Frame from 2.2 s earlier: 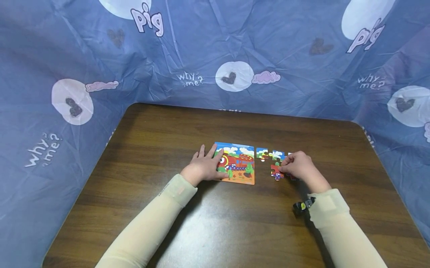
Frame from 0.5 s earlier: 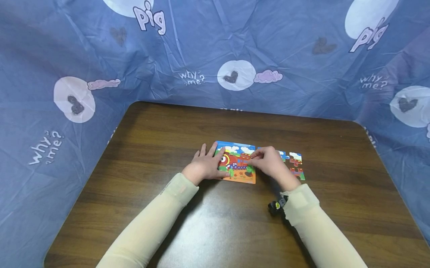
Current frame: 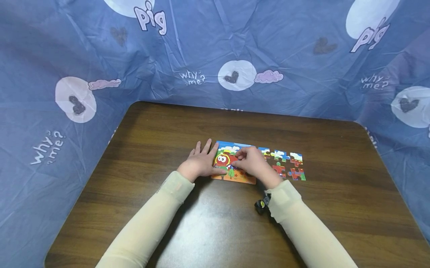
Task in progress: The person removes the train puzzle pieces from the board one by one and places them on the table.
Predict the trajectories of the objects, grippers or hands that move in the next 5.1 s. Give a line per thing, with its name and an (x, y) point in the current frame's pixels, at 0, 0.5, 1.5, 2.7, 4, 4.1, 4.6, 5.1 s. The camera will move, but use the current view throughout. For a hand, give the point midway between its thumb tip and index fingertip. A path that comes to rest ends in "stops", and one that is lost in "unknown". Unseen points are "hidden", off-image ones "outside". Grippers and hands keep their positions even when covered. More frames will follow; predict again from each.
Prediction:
puzzle piece with train face: (222, 159) (222, 160) (224, 156) (264, 167) stops
right hand: (230, 158) (224, 158) (228, 153) (264, 163) (263, 160) stops

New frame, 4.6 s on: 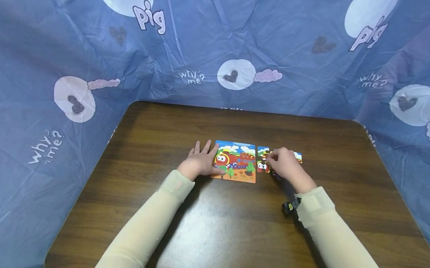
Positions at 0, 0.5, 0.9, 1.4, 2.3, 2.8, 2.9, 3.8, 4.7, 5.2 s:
orange corner puzzle piece with cactus and rock: (249, 174) (249, 174) (249, 174) (248, 175) (247, 174) (258, 169) (263, 172) (304, 191) stops
right hand: (261, 160) (261, 157) (246, 164) (241, 169) (244, 165) (256, 165) (261, 165) (298, 185) (300, 184) (289, 173)

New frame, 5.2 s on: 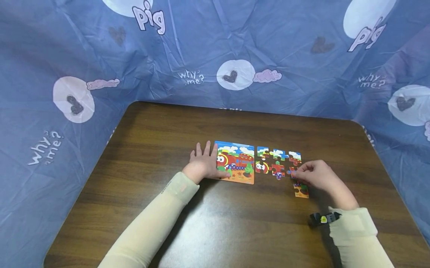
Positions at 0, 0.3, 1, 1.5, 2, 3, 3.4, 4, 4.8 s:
orange edge puzzle piece with small cactus: (234, 176) (234, 176) (234, 176) (233, 175) (232, 175) (233, 173) (248, 172) (276, 182) (280, 187)
right hand: (288, 173) (272, 170) (236, 168) (231, 171) (231, 174) (234, 167) (249, 167) (275, 175) (276, 180)

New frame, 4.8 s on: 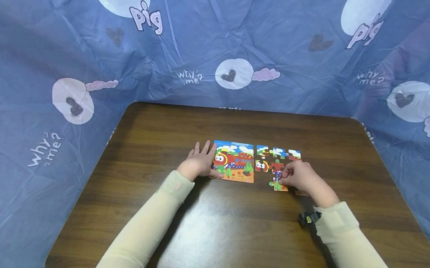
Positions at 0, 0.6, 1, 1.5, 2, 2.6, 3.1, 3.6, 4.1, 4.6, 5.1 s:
orange corner puzzle piece with green bush: (220, 171) (220, 171) (220, 171) (220, 171) (220, 171) (218, 173) (217, 173) (218, 171) (223, 172) (241, 173) (262, 181)
right hand: (276, 179) (276, 180) (268, 172) (239, 168) (222, 165) (220, 167) (219, 168) (218, 165) (221, 161) (240, 165) (259, 173)

